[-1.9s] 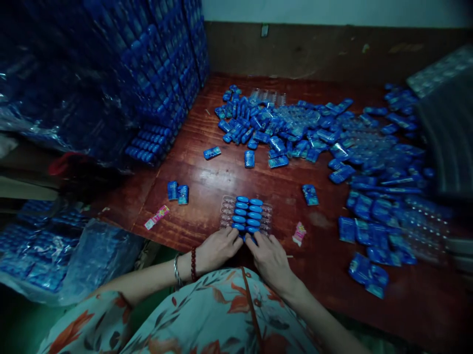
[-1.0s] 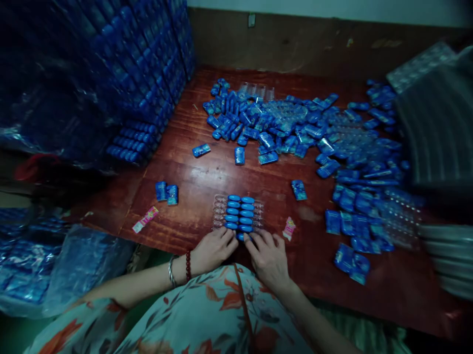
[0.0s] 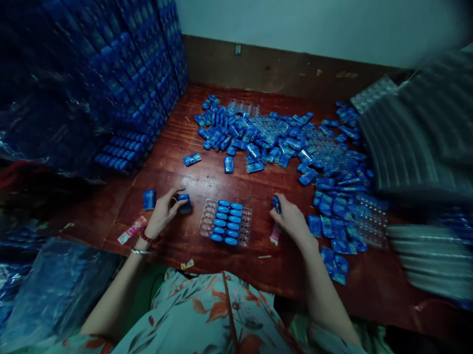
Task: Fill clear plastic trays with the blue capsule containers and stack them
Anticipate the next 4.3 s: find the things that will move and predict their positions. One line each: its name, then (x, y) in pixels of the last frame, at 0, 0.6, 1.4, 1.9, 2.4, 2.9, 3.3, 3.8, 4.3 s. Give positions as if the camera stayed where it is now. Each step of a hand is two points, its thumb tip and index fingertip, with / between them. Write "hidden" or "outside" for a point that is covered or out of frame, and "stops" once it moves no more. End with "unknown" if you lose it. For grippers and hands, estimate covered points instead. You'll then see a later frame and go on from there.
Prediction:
blue capsule container: (184, 203) (204, 202) (213, 200) (207, 200) stops
blue capsule container: (276, 205) (260, 208) (248, 207) stops
blue capsule container: (192, 159) (192, 159) (192, 159) (192, 159) (188, 174) (203, 206) stops
blue capsule container: (229, 164) (229, 164) (229, 164) (229, 164) (244, 178) (248, 219) (244, 218) (244, 214) (244, 214)
blue capsule container: (149, 200) (149, 200) (149, 200) (149, 200) (149, 200) (149, 200) (149, 200) (151, 194) (173, 213)
left hand: (188, 199)/(185, 192) (199, 208)/(205, 195) (208, 205)/(214, 204) (206, 185)/(209, 174) (187, 176)/(188, 173) (196, 212)/(203, 204) (209, 215)/(216, 211) (158, 191)/(148, 183) (174, 215)/(171, 212)
right hand: (273, 208)/(273, 196) (262, 211)/(262, 202) (256, 214)/(242, 208) (247, 195)/(241, 186) (242, 177)/(246, 169) (256, 226)/(252, 220) (250, 223)/(240, 218) (259, 171)/(260, 166) unknown

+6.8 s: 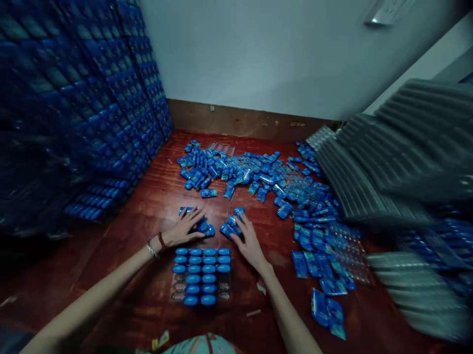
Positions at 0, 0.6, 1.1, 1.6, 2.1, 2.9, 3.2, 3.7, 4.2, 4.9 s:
blue capsule container: (205, 230) (202, 236) (150, 254) (165, 286) (179, 276) stops
blue capsule container: (228, 232) (233, 232) (244, 283) (224, 281) (223, 279) stops
blue capsule container: (200, 221) (195, 224) (199, 238) (199, 238) (199, 238) (187, 223) (145, 278) (176, 289) stops
blue capsule container: (234, 223) (237, 225) (241, 227) (241, 227) (241, 227) (259, 261) (233, 293) (224, 287) (225, 283) (225, 283)
blue capsule container: (187, 211) (169, 217) (169, 217) (169, 217) (169, 217) (169, 217) (169, 217) (169, 217) (169, 217) (166, 226)
blue capsule container: (239, 214) (244, 216) (244, 216) (244, 216) (244, 216) (244, 216) (244, 216) (244, 216) (244, 216) (254, 240)
left hand: (204, 232)/(207, 213) (201, 237)/(204, 215) (148, 254)/(146, 250) (161, 293)/(165, 284) (174, 291)/(188, 281) (189, 229)/(189, 222) (143, 279)/(139, 267) (169, 307)/(182, 288) (159, 254)/(166, 245) (168, 228)/(172, 219)
right hand: (234, 232)/(233, 217) (229, 236)/(231, 225) (249, 288)/(250, 278) (232, 286)/(220, 285) (226, 278)/(219, 269) (254, 258)/(260, 252) (241, 302)/(239, 293) (231, 293)/(225, 298) (237, 258)/(236, 253) (252, 246)/(251, 234)

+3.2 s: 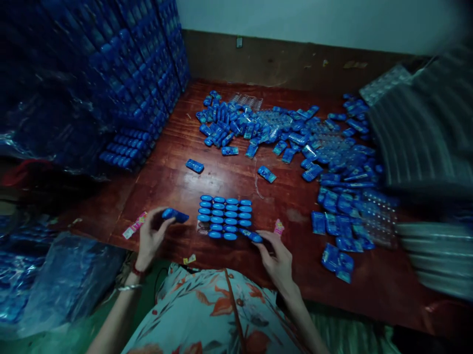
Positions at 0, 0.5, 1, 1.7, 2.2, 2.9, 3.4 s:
blue capsule container: (175, 215) (201, 227) stops
blue capsule container: (251, 236) (243, 231) stops
blue capsule container: (194, 166) (194, 166) (194, 166) (189, 177) stops
blue capsule container: (267, 174) (267, 174) (267, 174) (273, 198) (272, 240) (250, 241) (242, 241)
blue capsule container: (230, 151) (230, 151) (230, 151) (230, 151) (230, 149) (191, 240) (200, 233)
left hand: (174, 216)/(169, 207) (196, 239)/(206, 227) (185, 199)/(191, 192) (191, 180)/(194, 173) (228, 152)/(230, 149) (183, 243)/(185, 237) (193, 243)/(204, 232)
right hand: (259, 243)/(258, 236) (250, 236)/(243, 238) (258, 208)/(256, 205) (271, 203)/(271, 192) (269, 234)/(277, 231) (257, 246)/(253, 240) (253, 246)/(238, 243)

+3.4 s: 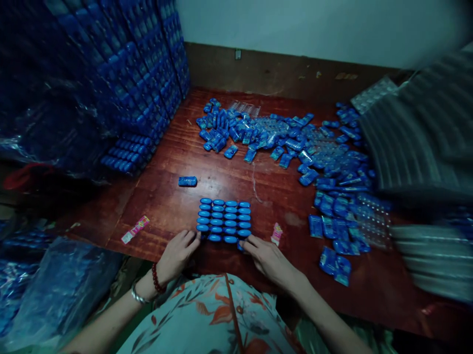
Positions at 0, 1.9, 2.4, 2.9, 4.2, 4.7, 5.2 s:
clear plastic tray: (223, 222) (216, 213) (221, 213) (163, 205) hidden hidden hidden
clear plastic tray: (245, 110) (245, 110) (245, 110) (245, 110) (241, 112) (235, 131) (226, 161)
heap of blue capsule containers: (241, 132) (241, 132) (241, 132) (241, 132) (239, 136) (235, 151) (226, 187)
left hand: (193, 247)/(204, 236) (198, 210)/(185, 195) (201, 216)/(194, 201) (145, 220)/(119, 217) (223, 95)/(219, 93) (225, 121)/(226, 120) (213, 155)/(216, 149)

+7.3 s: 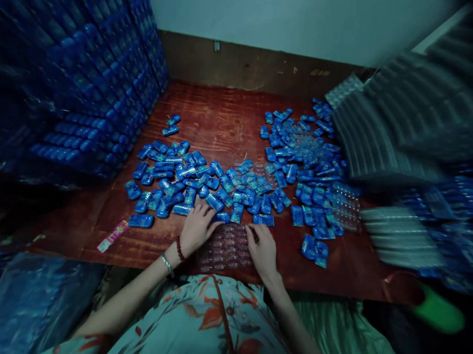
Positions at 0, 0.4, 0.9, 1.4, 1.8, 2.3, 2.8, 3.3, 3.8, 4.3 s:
clear plastic tray: (225, 247) (223, 250) (223, 250) (223, 250) (218, 248) (223, 254) (222, 249) (222, 240) stops
blue capsule container: (236, 212) (238, 215) (244, 216) (252, 217) (239, 232) (233, 230) (230, 227) (229, 217) (235, 205) (235, 205)
blue capsule container: hidden hidden hidden (226, 182) (214, 210) (218, 231) (220, 222) (220, 215) (224, 202) (224, 202)
blue capsule container: hidden hidden hidden hidden hidden (211, 205) (211, 205) (211, 205) (213, 204) (213, 230)
blue capsule container: hidden hidden hidden hidden (219, 197) (219, 197) (219, 197) (219, 197) (220, 188) (237, 230)
left hand: (220, 220)/(217, 212) (211, 208)/(219, 198) (212, 196)/(217, 194) (229, 191)/(225, 185) (214, 212)/(214, 205) (208, 239)/(217, 227) (209, 226)/(215, 225) (217, 218)/(220, 209) (212, 200)/(218, 197) (205, 237)/(211, 230)
right hand: (247, 228)/(243, 226) (238, 211)/(239, 203) (256, 217)/(234, 210) (255, 221)/(250, 214) (249, 240)/(235, 229) (242, 240)/(230, 229) (240, 236)/(228, 229) (232, 220)/(227, 213) (226, 185)/(223, 183) (246, 239)/(242, 232)

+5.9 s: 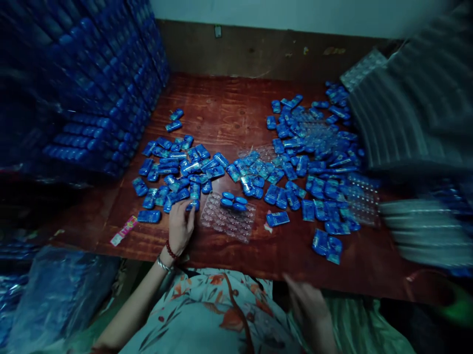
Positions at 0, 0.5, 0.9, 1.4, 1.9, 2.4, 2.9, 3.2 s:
blue capsule container: (192, 204) (186, 217) (186, 229) (212, 211) (222, 212) (220, 213) (223, 208) (222, 208)
blue capsule container: (278, 218) (275, 219) (275, 230) (266, 229) (266, 212) (264, 218) (236, 212) (234, 212)
left hand: (195, 209)/(195, 200) (189, 220)/(186, 218) (183, 228)/(189, 220) (206, 215)/(211, 208) (215, 214)/(223, 211) (214, 216)/(223, 211) (215, 214)/(227, 206) (202, 195)/(204, 181)

